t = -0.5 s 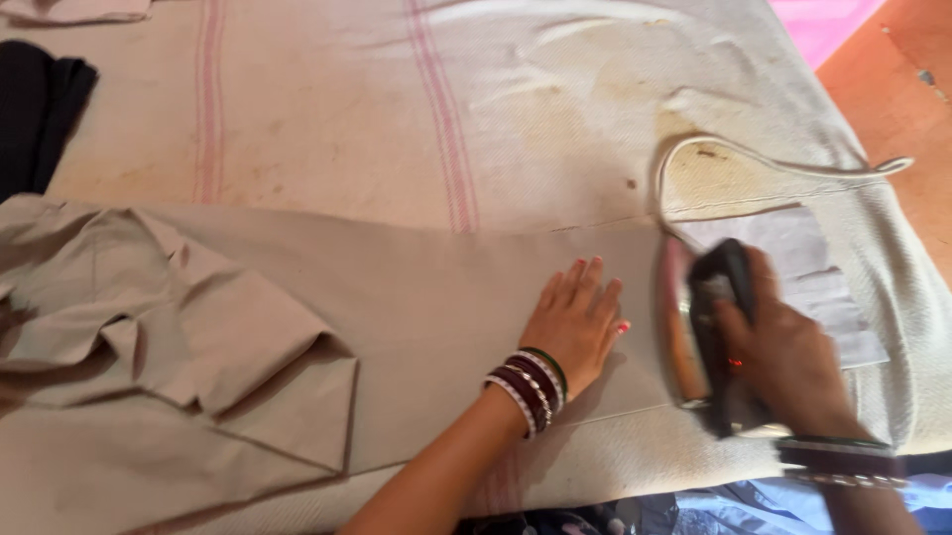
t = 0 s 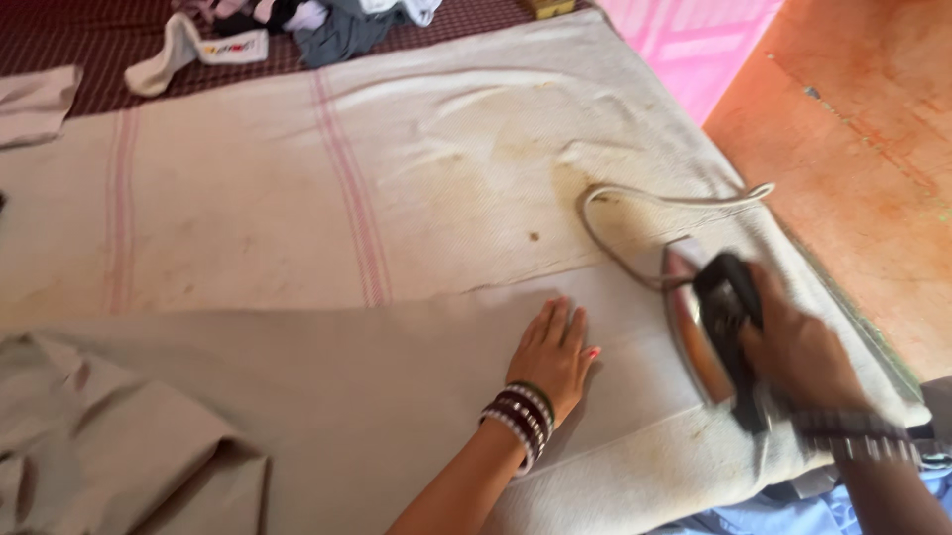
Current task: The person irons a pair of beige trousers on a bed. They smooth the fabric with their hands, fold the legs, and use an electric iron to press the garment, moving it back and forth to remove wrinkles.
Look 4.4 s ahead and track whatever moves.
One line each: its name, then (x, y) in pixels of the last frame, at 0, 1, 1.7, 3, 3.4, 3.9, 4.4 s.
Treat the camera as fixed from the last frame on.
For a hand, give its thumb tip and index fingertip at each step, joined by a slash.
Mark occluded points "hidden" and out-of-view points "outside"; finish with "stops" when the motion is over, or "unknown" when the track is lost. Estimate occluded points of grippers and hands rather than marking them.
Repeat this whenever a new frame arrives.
electric iron with black handle: (716, 331) (667, 326) (437, 388) (683, 344) (579, 263) (556, 199) (533, 136)
left hand: (595, 348)/(577, 309) (555, 330)/(531, 295) (321, 340)/(301, 305) (486, 290)/(475, 266) (460, 280)/(450, 252) (438, 282)/(420, 263) (449, 303)/(430, 277)
right hand: (746, 326)/(760, 263) (692, 313)/(676, 257) (465, 367)/(428, 311) (713, 341)/(707, 287) (601, 251)/(584, 210) unknown

